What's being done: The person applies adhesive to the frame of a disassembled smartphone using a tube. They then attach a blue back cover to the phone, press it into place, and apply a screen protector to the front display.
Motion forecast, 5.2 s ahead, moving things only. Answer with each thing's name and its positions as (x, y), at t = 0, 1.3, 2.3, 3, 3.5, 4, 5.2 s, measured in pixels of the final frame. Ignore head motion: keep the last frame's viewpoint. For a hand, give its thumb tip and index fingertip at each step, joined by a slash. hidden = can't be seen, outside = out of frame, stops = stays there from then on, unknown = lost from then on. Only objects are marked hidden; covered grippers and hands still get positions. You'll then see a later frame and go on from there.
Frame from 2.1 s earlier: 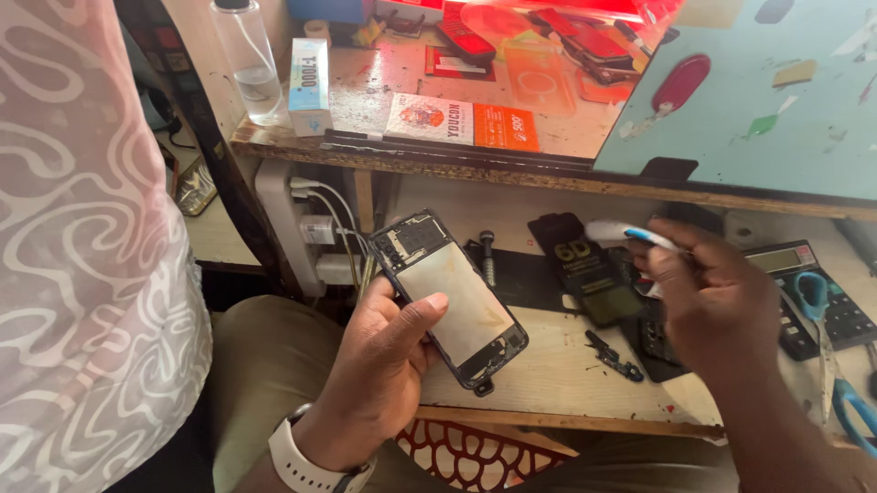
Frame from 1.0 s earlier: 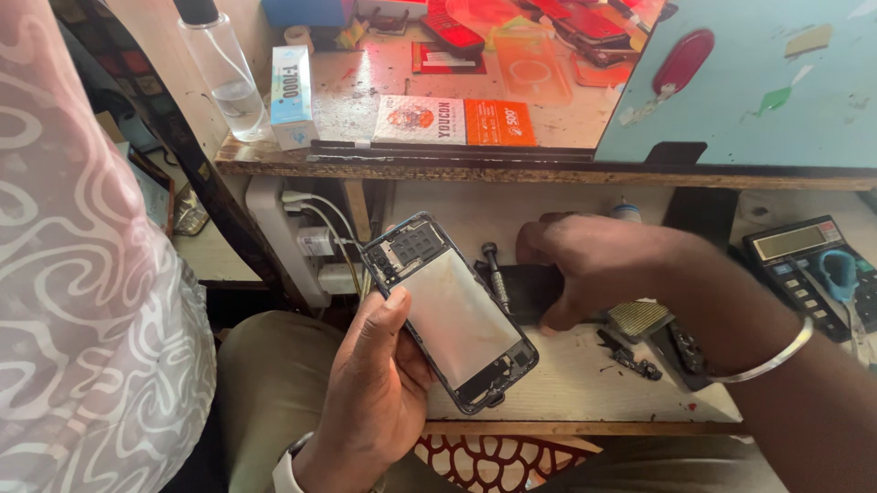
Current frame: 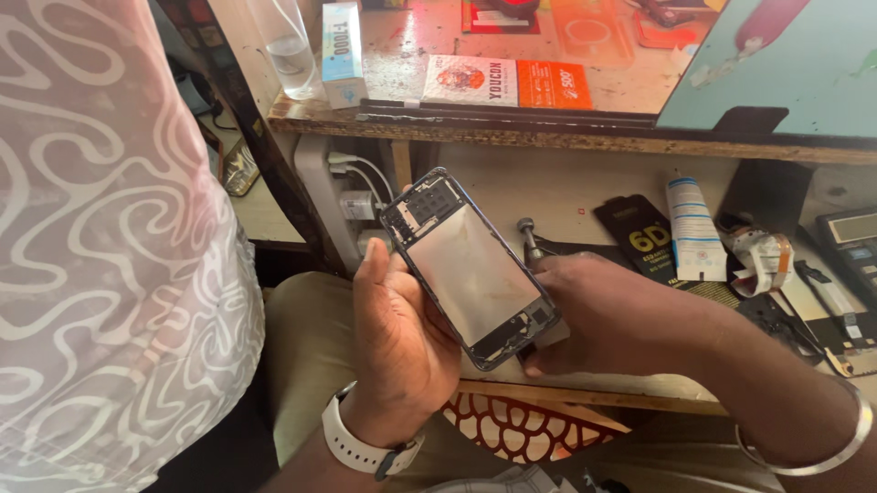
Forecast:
opened smartphone body: (470, 268) (536, 324) (531, 320) (513, 343) (501, 329) (520, 322) (517, 340)
blue phone back cover: (551, 333) (604, 289) (604, 289) (589, 272) (572, 281) (612, 277) (642, 295)
left hand: (368, 241)/(454, 222) (512, 337)/(538, 270) (500, 282)/(530, 275) (479, 270)/(521, 285) (450, 264)/(490, 259) (468, 250)/(513, 231) (492, 275)/(521, 292)
right hand: (530, 377)/(509, 314) (507, 240)/(506, 231) (565, 206)/(584, 186) (577, 312)/(551, 236) (587, 317)/(570, 253) (610, 311)/(600, 250) (600, 248)/(621, 256)

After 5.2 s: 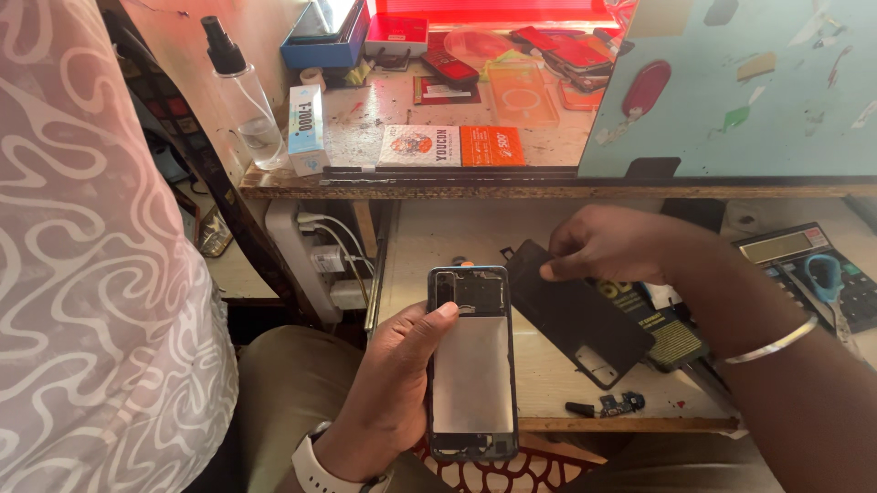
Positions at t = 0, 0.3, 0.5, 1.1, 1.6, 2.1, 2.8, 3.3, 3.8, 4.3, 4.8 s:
opened smartphone body: (471, 362) (470, 355) (465, 358) (466, 357) (483, 342) (461, 366) (446, 289) (467, 296) stops
blue phone back cover: (578, 314) (586, 298) (597, 283) (589, 251) (597, 328) (506, 341) (492, 360) (508, 372) (511, 365) (515, 355) (503, 353)
left hand: (445, 306)/(473, 319) (433, 297)/(467, 303) (427, 295)/(461, 304) (430, 300)/(466, 293) (459, 331)/(475, 319) (426, 297)/(454, 306) (463, 329)/(474, 337) (474, 343)/(492, 351) (475, 335)/(496, 344) (480, 332)/(498, 342) (476, 329)/(492, 339)
right hand: (543, 275)/(563, 281) (572, 251)/(588, 257) (619, 242)/(638, 252) (626, 235)/(616, 227) (653, 362)/(660, 351) (544, 406)/(552, 369) (590, 394)/(583, 338) (563, 267)/(562, 281) (574, 249)/(566, 264) (581, 240)/(571, 251) (715, 192)/(717, 203)

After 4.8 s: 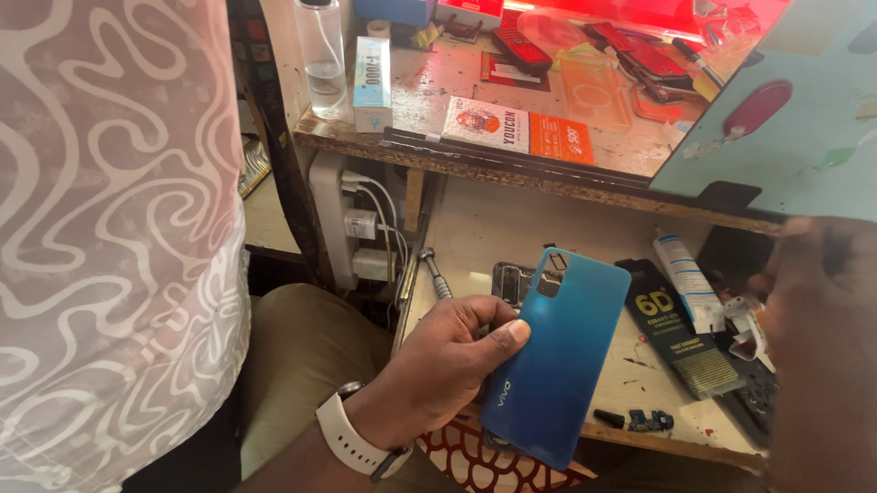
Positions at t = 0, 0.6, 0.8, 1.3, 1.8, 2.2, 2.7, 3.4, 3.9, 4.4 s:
opened smartphone body: (511, 286) (510, 284) (511, 285) (517, 292) (523, 296) (522, 298) (526, 295) (525, 298) (531, 294) (535, 297)
blue phone back cover: (556, 356) (556, 355) (558, 356) (560, 370) (565, 382) (554, 383) (555, 387) (556, 382) (569, 380) (567, 383)
left hand: (523, 325)/(535, 339) (520, 326)/(532, 340) (521, 327)/(532, 343) (526, 336)/(536, 354) (535, 348)/(536, 367) (531, 348)/(534, 369) (531, 346)/(534, 362) (531, 348)/(537, 364) (531, 348)/(539, 360) (527, 344)/(540, 357)
right hand: (799, 223)/(794, 235) (694, 279)/(692, 290) (669, 296)/(651, 282) (647, 256)/(639, 263) (540, 292)/(562, 302) (614, 197)/(606, 217) (568, 275)/(561, 262) (630, 185)/(626, 227) (584, 322)/(557, 293) (600, 277)/(597, 276)

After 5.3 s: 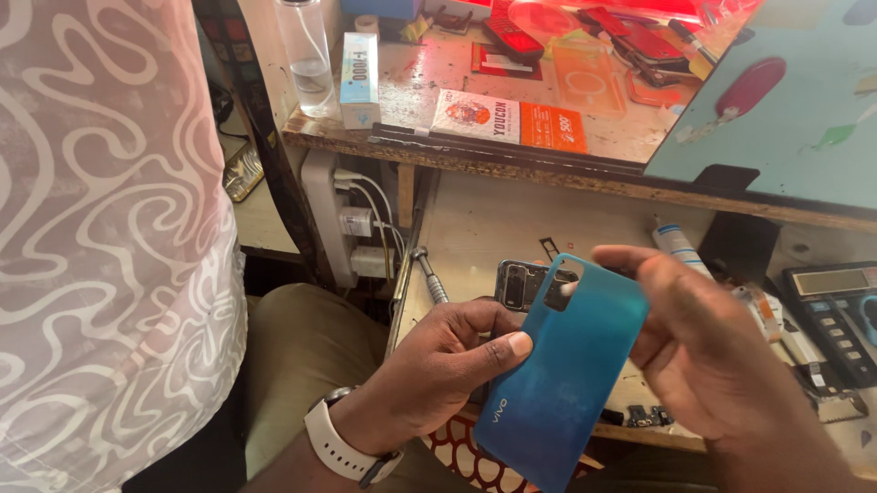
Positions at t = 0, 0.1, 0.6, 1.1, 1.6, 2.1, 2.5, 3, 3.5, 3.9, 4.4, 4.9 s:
opened smartphone body: (519, 288) (520, 290) (531, 295) (537, 299) (531, 294) (531, 298) (533, 302) (534, 300) (493, 345) (524, 339) (496, 379) (525, 339)
blue phone back cover: (562, 370) (558, 376) (575, 378) (573, 388) (567, 382) (572, 383) (576, 391) (568, 391) (557, 334) (629, 319) (537, 347) (657, 286)
left hand: (519, 338)/(535, 349) (518, 340)/(533, 351) (523, 348)/(547, 356) (523, 353)/(554, 357) (520, 348)/(541, 358) (519, 352)/(551, 355) (525, 358)/(557, 362) (519, 353)/(547, 362) (506, 324)/(524, 325) (495, 311)/(461, 237) (486, 316)/(490, 254) (495, 313)/(499, 270)
right hand: (662, 267)/(606, 266) (637, 271)/(587, 265) (601, 310)/(583, 274) (586, 317)/(567, 274) (653, 285)/(634, 258) (582, 305)/(562, 277) (581, 320)/(560, 283) (596, 322)/(591, 276) (595, 382)/(586, 358) (670, 353)/(671, 318) (574, 371)/(583, 336) (683, 346)/(713, 292)

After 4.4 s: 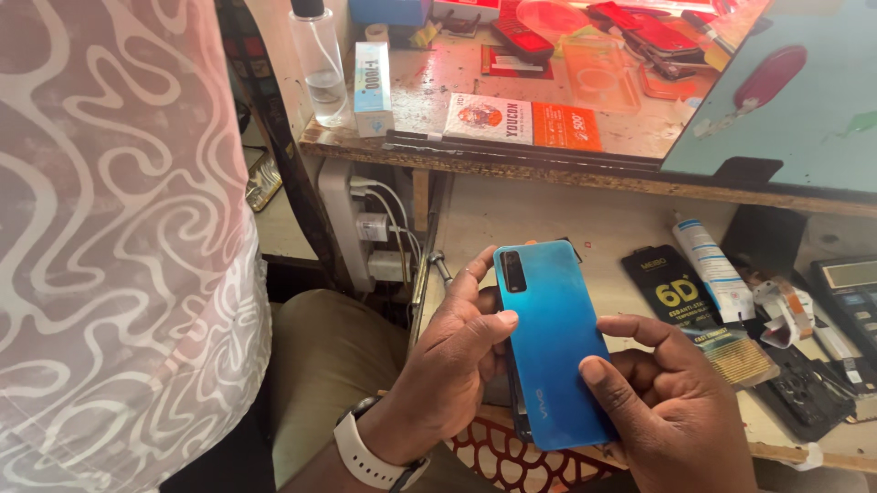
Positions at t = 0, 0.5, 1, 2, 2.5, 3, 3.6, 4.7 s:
opened smartphone body: (517, 377) (544, 336) (538, 342) (536, 343) (537, 347) (527, 335) stops
blue phone back cover: (556, 344) (678, 279) (541, 278) stops
white and blue adhesive tube: (711, 268) (711, 268) (711, 268) (711, 268) (711, 268) (711, 268) (711, 268) (676, 328)
left hand: (505, 314)/(506, 252) (513, 311)/(515, 268) (516, 318)/(512, 275) (516, 323)/(510, 277) (518, 325)/(511, 278) (508, 315)/(500, 270) stops
right hand: (595, 367)/(603, 331) (706, 338)/(735, 282) (601, 374)/(626, 341) (722, 258)/(707, 266) (745, 285)/(725, 285) (775, 274)/(776, 263) (724, 288)/(759, 266) (699, 354)/(715, 332)

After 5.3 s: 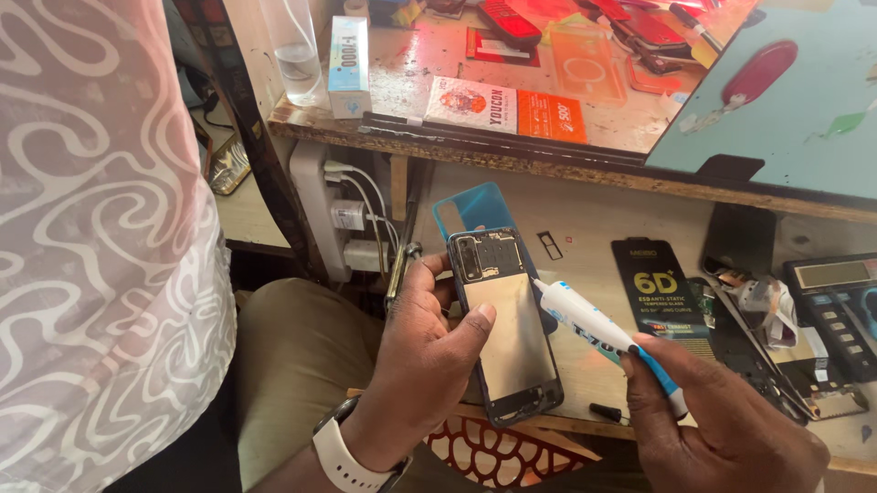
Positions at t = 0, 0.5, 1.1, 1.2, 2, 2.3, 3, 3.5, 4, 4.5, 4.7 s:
opened smartphone body: (504, 326) (504, 327) (505, 324) (503, 324) (503, 322) (502, 320) (516, 331) (524, 350) (512, 329) (486, 349) (483, 360)
blue phone back cover: (493, 257) (493, 257) (493, 257) (493, 257) (493, 257) (493, 257) (493, 257) (493, 257) (605, 312) (514, 342) (515, 346)
white and blue adhesive tube: (610, 342) (613, 364) (625, 387) (628, 393) (635, 433) (637, 448) (770, 299) (732, 311) stops
left hand: (488, 309)/(474, 261) (487, 309)/(474, 261) (487, 307)/(474, 259) (488, 306)/(472, 260) (485, 307)/(468, 260) (484, 306)/(467, 256) (490, 308)/(480, 264) (499, 325)/(498, 270) (476, 297)/(480, 263) (465, 298)/(483, 267) (480, 307)/(486, 267)
right hand: (636, 362)/(648, 335) (641, 381)/(645, 352) (665, 418)/(667, 395) (665, 424)/(667, 399) (677, 474)/(683, 436) outside/(690, 461) (795, 341)/(800, 310) (620, 328)/(635, 296) (677, 347)/(672, 329) (585, 360)/(580, 347) (586, 364)/(591, 334)

